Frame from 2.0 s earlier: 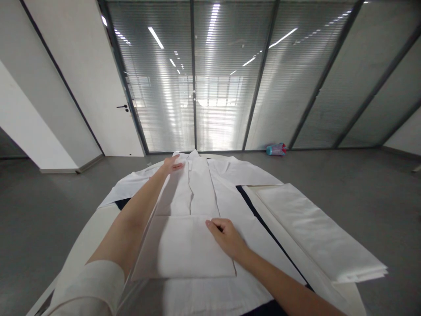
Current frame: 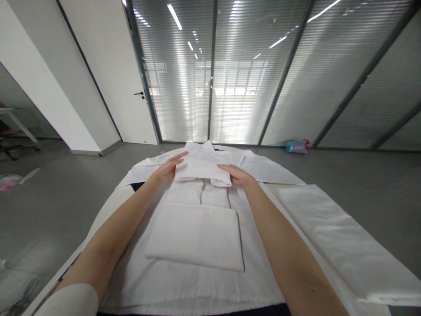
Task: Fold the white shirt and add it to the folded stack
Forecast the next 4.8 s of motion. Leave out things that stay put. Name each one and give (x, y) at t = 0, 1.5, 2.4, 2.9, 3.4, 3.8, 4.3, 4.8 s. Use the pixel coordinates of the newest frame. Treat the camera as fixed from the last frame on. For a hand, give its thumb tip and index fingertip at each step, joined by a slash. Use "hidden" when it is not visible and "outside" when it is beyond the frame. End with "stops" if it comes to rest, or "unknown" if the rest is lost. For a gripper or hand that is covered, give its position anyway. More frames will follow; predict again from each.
left hand: (185, 162)/(187, 153) (186, 184)/(192, 166) (182, 188)/(191, 166) (179, 165)/(179, 155) (197, 180)/(202, 172) (196, 178)/(199, 169) (190, 174)/(190, 168) (182, 170)/(179, 169)

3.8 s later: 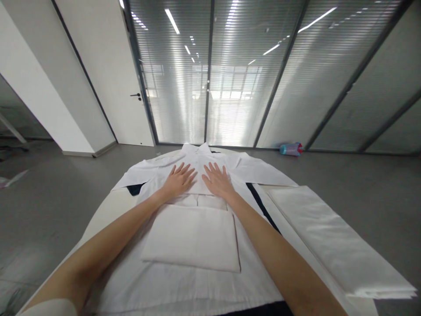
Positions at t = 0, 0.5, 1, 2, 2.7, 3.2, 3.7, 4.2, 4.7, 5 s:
white shirt: (196, 212) (196, 212) (196, 212) (197, 196) (197, 197) (196, 196) (197, 197) (196, 203) (195, 209) (195, 212)
left hand: (193, 179)/(196, 170) (187, 176)/(187, 170) (179, 171)/(177, 170) (177, 167)/(177, 162) (178, 188)/(183, 171) (178, 188)/(176, 181) (176, 187)/(172, 183) (176, 189)/(174, 183) (173, 195)/(179, 185) (175, 194)/(179, 189)
right hand: (202, 177)/(204, 167) (207, 174)/(210, 170) (214, 175)/(220, 173) (218, 171)/(221, 169) (219, 189)/(218, 176) (218, 194)/(219, 186) (220, 193)/(223, 187) (220, 194)/(220, 186) (230, 197)/(221, 194) (231, 197)/(222, 196)

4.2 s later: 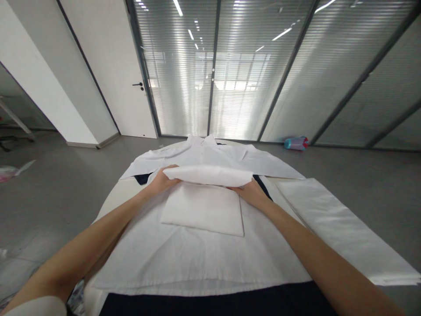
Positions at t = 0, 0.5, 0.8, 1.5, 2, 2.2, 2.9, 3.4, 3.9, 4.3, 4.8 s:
white shirt: (205, 193) (205, 199) (204, 201) (204, 203) (203, 205) (203, 205) (201, 206) (201, 206) (201, 206) (201, 206) (204, 208)
left hand: (183, 179)/(182, 173) (182, 185)/(187, 176) (184, 184)/(187, 179) (183, 184)/(190, 180) (182, 185)/(187, 184) (182, 185)/(186, 186) (173, 177)/(185, 173) (197, 203)/(202, 183) (199, 206)/(202, 185) (181, 182)/(176, 185) (167, 212)/(173, 174)
right hand: (228, 185)/(227, 178) (237, 188)/(229, 185) (239, 188)/(230, 187) (236, 186)/(230, 190) (234, 188)/(228, 190) (233, 189)/(227, 190) (229, 186)/(221, 182) (197, 204)/(206, 182) (197, 205)/(205, 184) (223, 188)/(230, 188) (227, 192)/(233, 182)

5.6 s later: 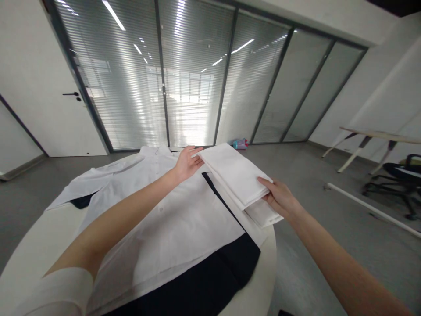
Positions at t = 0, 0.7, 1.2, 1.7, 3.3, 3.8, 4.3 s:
white shirt: (234, 173) (251, 188) (252, 188) (246, 184) stops
white button-up shirt: (163, 207) (163, 207) (163, 207) (163, 207) (163, 207) (151, 194) (154, 196)
left hand: (195, 148)/(202, 148) (216, 160)/(223, 163) (217, 165)/(223, 168) (207, 161)/(213, 163) (149, 164)/(155, 164) stops
right hand: (255, 179)/(256, 177) (273, 195)/(274, 193) (271, 197)/(274, 195) (281, 189)/(284, 187) (231, 167)/(232, 165) (234, 164)/(235, 161) (233, 157)/(234, 155)

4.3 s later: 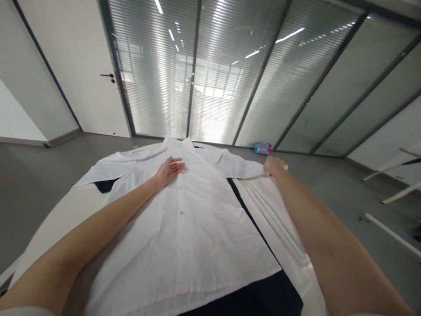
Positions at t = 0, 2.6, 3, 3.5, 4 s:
right hand: (266, 166)/(268, 164) (222, 162)/(228, 158) (223, 161)/(226, 159) (240, 225)/(240, 217) (258, 245)/(260, 247)

